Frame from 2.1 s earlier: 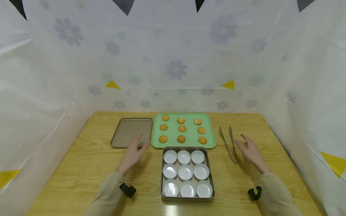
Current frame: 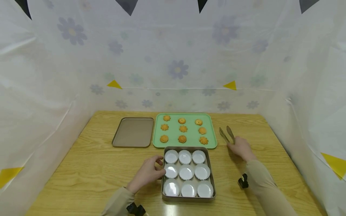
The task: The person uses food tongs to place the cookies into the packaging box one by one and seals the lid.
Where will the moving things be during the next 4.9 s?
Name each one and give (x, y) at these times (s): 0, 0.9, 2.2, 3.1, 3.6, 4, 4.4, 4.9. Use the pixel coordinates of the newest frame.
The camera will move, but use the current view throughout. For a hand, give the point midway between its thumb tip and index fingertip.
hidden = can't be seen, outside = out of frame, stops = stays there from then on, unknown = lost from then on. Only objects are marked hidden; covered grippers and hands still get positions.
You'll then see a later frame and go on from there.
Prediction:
metal food tongs: (230, 140) (222, 141) (216, 141) (216, 140) (214, 139) (208, 137) (202, 139) (193, 145)
star-shaped cookie: (204, 140) (204, 140) (204, 140) (204, 139) (202, 137) (196, 135) (189, 138) (180, 144)
right hand: (233, 145) (226, 144) (220, 144) (220, 143) (218, 142) (214, 141) (208, 142) (199, 148)

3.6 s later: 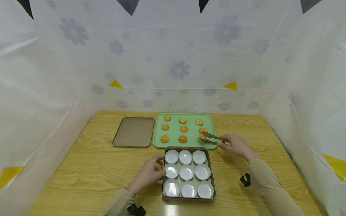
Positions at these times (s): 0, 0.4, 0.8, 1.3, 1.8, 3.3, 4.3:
metal food tongs: (214, 139) (209, 137) (203, 139) (193, 145) (187, 151) (184, 155) (195, 144)
star-shaped cookie: (202, 137) (196, 136) (190, 138) (180, 145) (174, 152) (171, 156) (172, 159)
right hand: (219, 142) (214, 142) (208, 142) (199, 148) (194, 151) (189, 156) (200, 147)

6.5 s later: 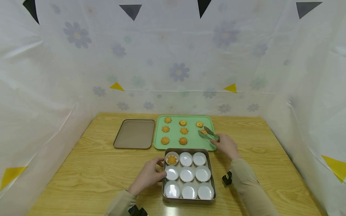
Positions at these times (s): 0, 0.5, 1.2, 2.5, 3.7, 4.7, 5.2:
metal food tongs: (210, 135) (210, 135) (212, 136) (209, 142) (199, 156) stops
round ridged cookie: (204, 132) (204, 132) (205, 133) (199, 137) (187, 155) (185, 157) (186, 159)
right hand: (215, 143) (216, 143) (217, 145) (214, 147) (205, 159) (203, 160) (202, 161)

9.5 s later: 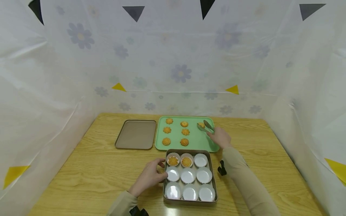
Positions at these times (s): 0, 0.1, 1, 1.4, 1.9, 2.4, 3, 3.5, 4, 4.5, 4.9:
metal food tongs: (209, 128) (209, 128) (208, 128) (208, 128) (209, 129) (210, 130) (213, 133) (214, 136) (216, 142) (216, 152) (215, 157)
pale swirl cookie: (201, 125) (201, 125) (202, 125) (203, 125) (203, 125) (204, 126) (204, 128) (203, 131) (204, 138) (202, 149) (202, 155)
right hand: (212, 135) (211, 135) (211, 134) (212, 134) (213, 136) (214, 136) (217, 137) (218, 140) (221, 150) (221, 156) (220, 160)

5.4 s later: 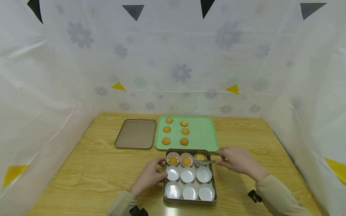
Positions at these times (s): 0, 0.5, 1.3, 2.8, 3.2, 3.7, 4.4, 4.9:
metal food tongs: (212, 158) (210, 158) (210, 157) (211, 157) (210, 153) (209, 143) (201, 141) (197, 141)
right hand: (218, 161) (217, 162) (217, 163) (215, 161) (216, 156) (213, 147) (204, 146) (202, 146)

